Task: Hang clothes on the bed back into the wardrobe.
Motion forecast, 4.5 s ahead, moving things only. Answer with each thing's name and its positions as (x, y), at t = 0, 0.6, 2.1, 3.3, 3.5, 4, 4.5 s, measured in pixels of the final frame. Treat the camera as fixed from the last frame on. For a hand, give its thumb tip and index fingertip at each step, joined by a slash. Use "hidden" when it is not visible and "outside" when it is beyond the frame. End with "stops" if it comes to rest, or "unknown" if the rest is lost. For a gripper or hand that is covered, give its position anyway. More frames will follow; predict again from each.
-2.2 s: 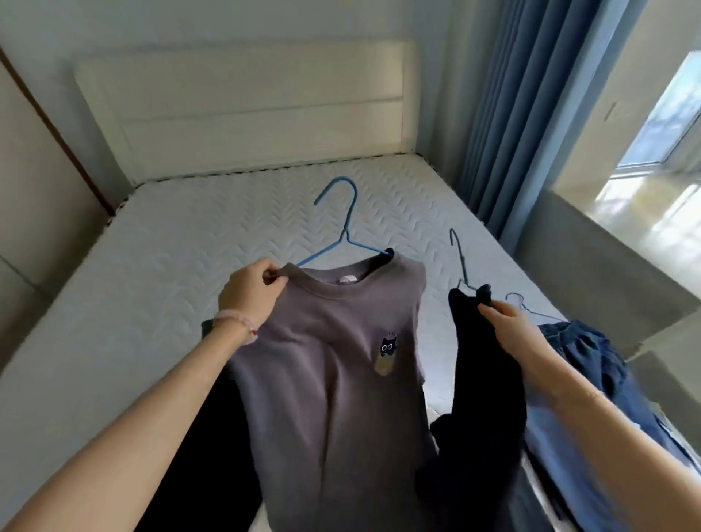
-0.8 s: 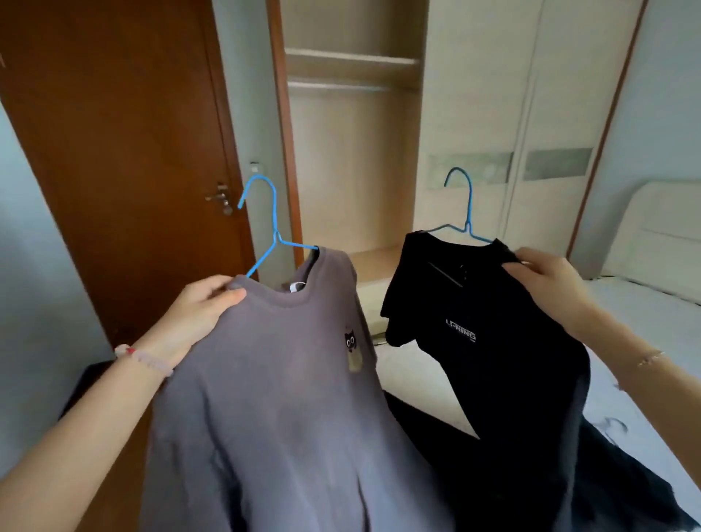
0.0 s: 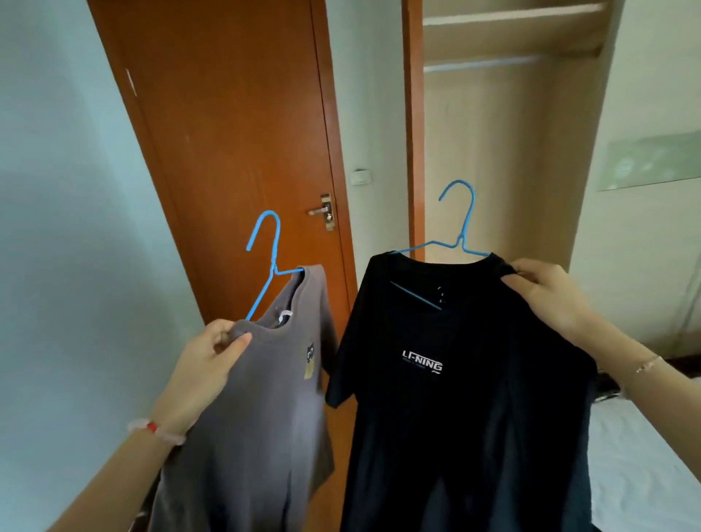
gray T-shirt on blue hanger: (252, 428) (312, 303) (467, 197) (402, 166) (402, 162) (405, 150) (417, 160)
black Li-Ning T-shirt on blue hanger: (471, 395) (445, 276) (530, 173) (468, 147) stops
left hand: (249, 332)/(253, 332) (329, 239)/(333, 240) (467, 155)/(470, 154) (425, 107)/(418, 110) (425, 98)/(416, 101) (425, 82)/(421, 83) (432, 101)/(437, 103)
right hand: (504, 279)/(499, 290) (473, 204)/(468, 209) (530, 139)/(528, 144) (477, 92)/(477, 96) (477, 92)/(478, 97) (478, 91)/(476, 97) (479, 96)/(477, 104)

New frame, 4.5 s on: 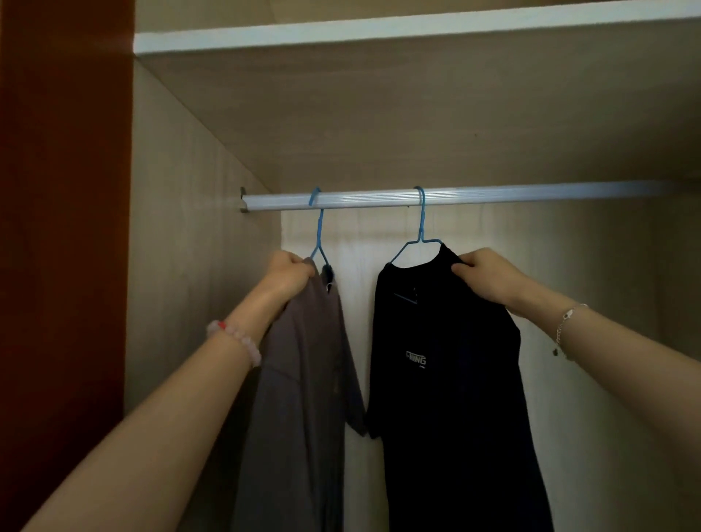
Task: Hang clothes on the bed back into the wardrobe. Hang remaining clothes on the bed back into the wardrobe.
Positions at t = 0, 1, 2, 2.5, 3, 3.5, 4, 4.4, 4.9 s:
gray T-shirt on blue hanger: (298, 406) (298, 463) outside hidden hidden hidden hidden hidden hidden
black Li-Ning T-shirt on blue hanger: (455, 395) (500, 458) outside hidden hidden hidden hidden hidden hidden
left hand: (313, 267)/(314, 276) (288, 338)/(292, 327) unknown
right hand: (454, 264)/(455, 283) (550, 291)/(542, 296) unknown

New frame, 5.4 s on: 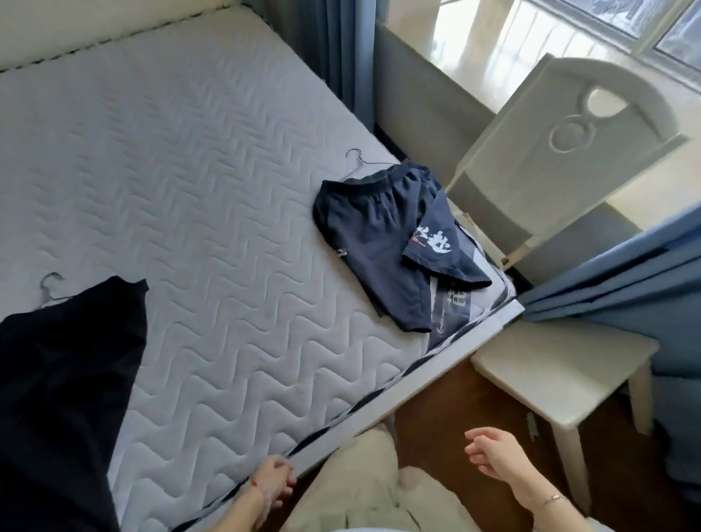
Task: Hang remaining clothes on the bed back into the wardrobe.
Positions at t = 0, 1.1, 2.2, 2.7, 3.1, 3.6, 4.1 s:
navy printed shorts on purple hanger: (394, 239) (394, 239) (397, 225) (402, 203) (331, 252) (256, 435) (176, 412)
left hand: (279, 472)/(290, 474) (314, 294)/(313, 290) (330, 288)/(324, 272) (314, 271)/(310, 264) (290, 458)/(292, 446) outside outside
right hand: (478, 438)/(465, 439) (407, 195)/(402, 196) (385, 163)/(387, 166) (378, 145)/(379, 148) (313, 192)/(315, 200) (168, 409)/(168, 412) (87, 378)/(90, 383)

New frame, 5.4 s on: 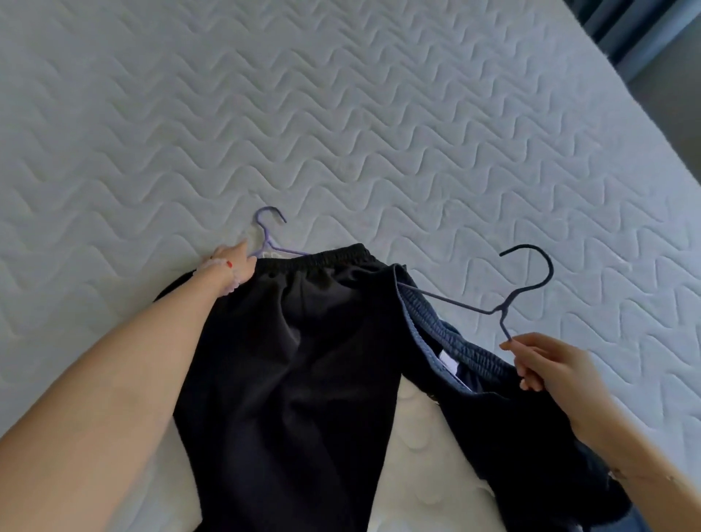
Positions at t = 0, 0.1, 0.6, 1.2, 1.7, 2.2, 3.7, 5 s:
navy printed shorts on purple hanger: (520, 439) (519, 439) (531, 459) (630, 451) hidden hidden hidden hidden
black trousers on purple hanger: (290, 400) (290, 396) (297, 405) outside hidden hidden hidden hidden
left hand: (250, 256)/(240, 251) (249, 256)/(241, 259) (224, 280)/(211, 298) unknown
right hand: (509, 343)/(501, 352) (509, 348)/(500, 355) (515, 378)/(504, 389) unknown

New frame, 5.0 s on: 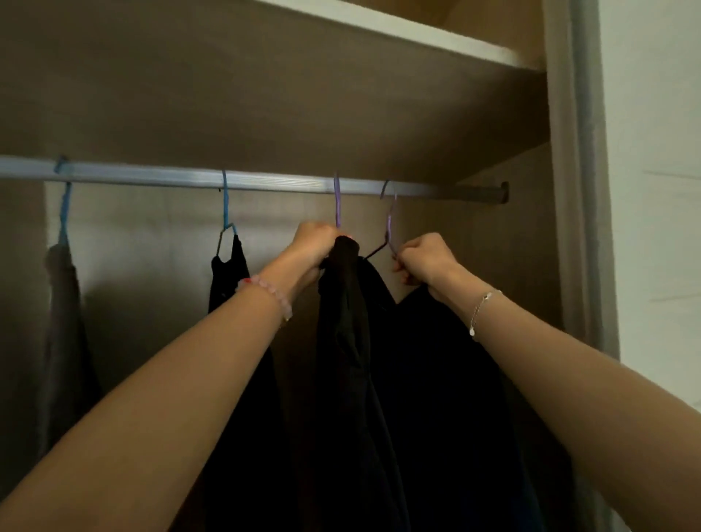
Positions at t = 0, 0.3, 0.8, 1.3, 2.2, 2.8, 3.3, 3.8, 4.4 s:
gray T-shirt on blue hanger: (66, 351) (66, 351) (66, 351) (66, 351) (56, 476) (35, 455) (49, 443) (38, 463) (91, 417)
black Li-Ning T-shirt on blue hanger: (243, 428) (243, 428) (243, 428) (243, 428) (199, 421) (180, 411) (185, 412) (215, 407) (215, 407)
navy printed shorts on purple hanger: (455, 406) (431, 352) (431, 357) (442, 383) (393, 313) stops
black trousers on purple hanger: (350, 395) (341, 349) (331, 353) (352, 398) (353, 382) stops
left hand: (348, 239)/(343, 239) (332, 206)/(326, 200) (329, 237)/(325, 238) (335, 238)/(338, 238) (90, 246)/(96, 223) (62, 283)/(57, 249) (66, 281)/(65, 249) (65, 285)/(79, 271) outside
right hand: (403, 261)/(391, 266) (398, 215)/(387, 221) (399, 242)/(396, 242) (413, 255)/(403, 250) (206, 213)/(220, 205) (170, 249)/(212, 236) (171, 263)/(183, 261) (123, 225)/(146, 203) (114, 247)/(117, 255)

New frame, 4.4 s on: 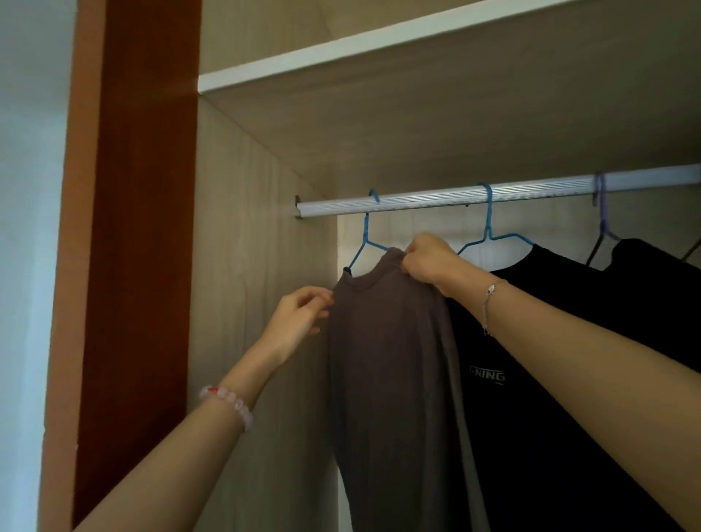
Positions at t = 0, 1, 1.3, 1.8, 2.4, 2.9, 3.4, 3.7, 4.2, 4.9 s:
gray T-shirt on blue hanger: (394, 395) (449, 425) (440, 433) (345, 476) (355, 432) (383, 404) (379, 427) (398, 445) (389, 427) (389, 419)
black Li-Ning T-shirt on blue hanger: (531, 417) (531, 417) (531, 417) (531, 417) (565, 439) (534, 415) (521, 435) (530, 460) (528, 447) (536, 444)
left hand: (324, 295)/(336, 295) (342, 337)/(334, 327) (321, 319)/(322, 335) (276, 322)/(291, 331) (320, 264)/(335, 276) (351, 282)/(360, 300) (356, 296)/(367, 291) (366, 311)/(387, 297) (349, 307)/(360, 288) (379, 309)/(382, 283)
right hand: (405, 260)/(404, 266) (519, 268)/(517, 279) (528, 261)/(541, 267) (446, 281)/(450, 281) (528, 280)/(534, 273) (529, 287)/(520, 279) (511, 302)/(494, 282) (526, 303)/(503, 292) (547, 280)/(528, 280) (520, 291)/(515, 277)

